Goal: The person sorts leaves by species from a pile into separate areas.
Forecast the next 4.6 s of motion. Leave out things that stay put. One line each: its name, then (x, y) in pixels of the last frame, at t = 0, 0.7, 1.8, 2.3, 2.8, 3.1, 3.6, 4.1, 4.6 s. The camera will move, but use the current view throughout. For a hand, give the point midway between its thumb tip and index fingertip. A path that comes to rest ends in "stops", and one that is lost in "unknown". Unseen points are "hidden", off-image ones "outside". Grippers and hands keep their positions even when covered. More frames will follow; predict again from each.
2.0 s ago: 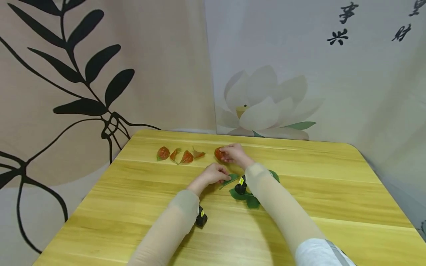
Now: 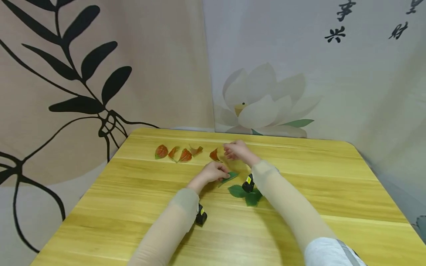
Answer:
narrow folded green leaf: (229, 177) (230, 176) (230, 177) (230, 177) (231, 176) (231, 176) (231, 175) (235, 173) (237, 163)
left hand: (225, 175) (225, 174) (225, 175) (225, 175) (226, 175) (225, 174) (225, 174) (229, 171) (232, 163)
right hand: (220, 148) (257, 152) (267, 169) (267, 173) (272, 170) (272, 171) (271, 177) stops

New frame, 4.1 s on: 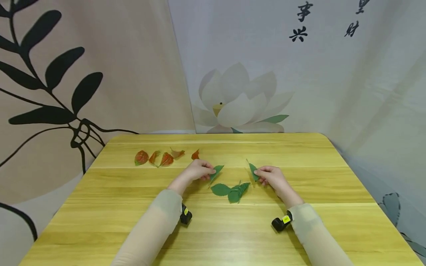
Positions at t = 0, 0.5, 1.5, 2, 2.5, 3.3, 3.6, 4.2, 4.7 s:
narrow folded green leaf: (216, 172) (218, 162) (232, 157) (241, 157) stops
narrow curved green leaf: (254, 171) (253, 171) (257, 170) (260, 170) (260, 169) (260, 170) (261, 170) (260, 161) (253, 156)
left hand: (211, 171) (213, 162) (226, 156) (236, 156) stops
right hand: (251, 172) (251, 171) (254, 171) (257, 170) (257, 170) (256, 170) (257, 170) (256, 161) (250, 155)

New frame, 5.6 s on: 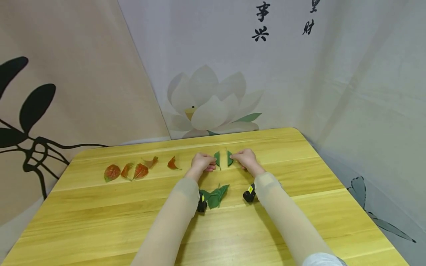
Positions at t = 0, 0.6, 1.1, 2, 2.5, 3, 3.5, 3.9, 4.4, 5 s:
oval green leaf: (204, 194) (204, 194) (204, 194) (204, 194) (204, 194) (201, 195) (201, 194) (202, 192) (203, 188) (210, 177)
dark green veined leaf: (222, 192) (222, 192) (222, 192) (222, 192) (222, 192) (220, 193) (223, 192) (224, 191) (226, 190) (231, 192)
left hand: (212, 159) (212, 159) (212, 160) (201, 187) (198, 194) (196, 195) (197, 195) (196, 193) (194, 190) (204, 180)
right hand: (227, 158) (227, 159) (229, 157) (224, 188) (222, 190) (222, 191) (223, 192) (222, 191) (222, 189) (227, 192)

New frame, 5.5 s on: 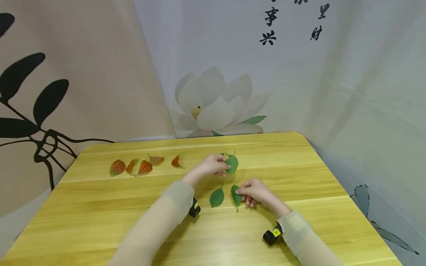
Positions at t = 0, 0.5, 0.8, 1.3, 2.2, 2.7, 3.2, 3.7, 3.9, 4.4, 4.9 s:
oval green leaf: (231, 164) (248, 158) (248, 159) (249, 156) (248, 158) stops
dark green veined leaf: (236, 195) (236, 196) (240, 198) (244, 196) (244, 195) (256, 167) (262, 155) (261, 158) stops
left hand: (226, 165) (243, 159) stops
right hand: (232, 194) (234, 195) (236, 197) (241, 195) (241, 193) (253, 167) (260, 155) stops

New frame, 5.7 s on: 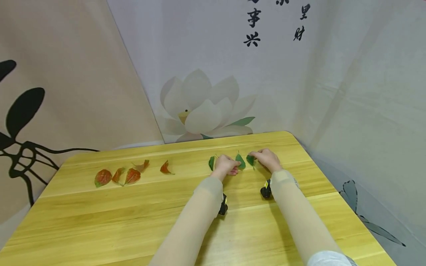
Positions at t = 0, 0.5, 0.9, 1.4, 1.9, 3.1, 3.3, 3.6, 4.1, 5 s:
broad green leaf: hidden hidden hidden hidden (208, 203) (208, 203) (208, 203) (208, 204) (207, 202) (208, 191)
left hand: (236, 164) (234, 164) (234, 162) (235, 163) (221, 166) (201, 198) (201, 199) (201, 199) (201, 199) (201, 193)
right hand: (248, 157) (253, 153) (255, 156) (253, 163) (220, 188) (209, 191) (208, 192) (206, 197) (205, 196) (206, 188)

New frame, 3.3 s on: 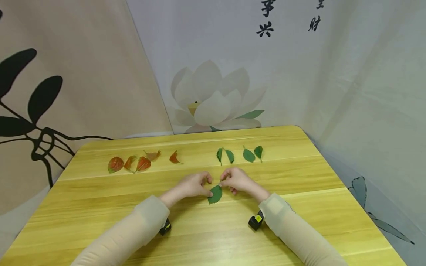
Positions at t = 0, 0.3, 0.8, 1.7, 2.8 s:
broad green leaf: (215, 194) (215, 195) (215, 193) (215, 182) (271, 152)
right hand: (216, 183) (213, 188) (213, 187) (214, 180) (268, 151)

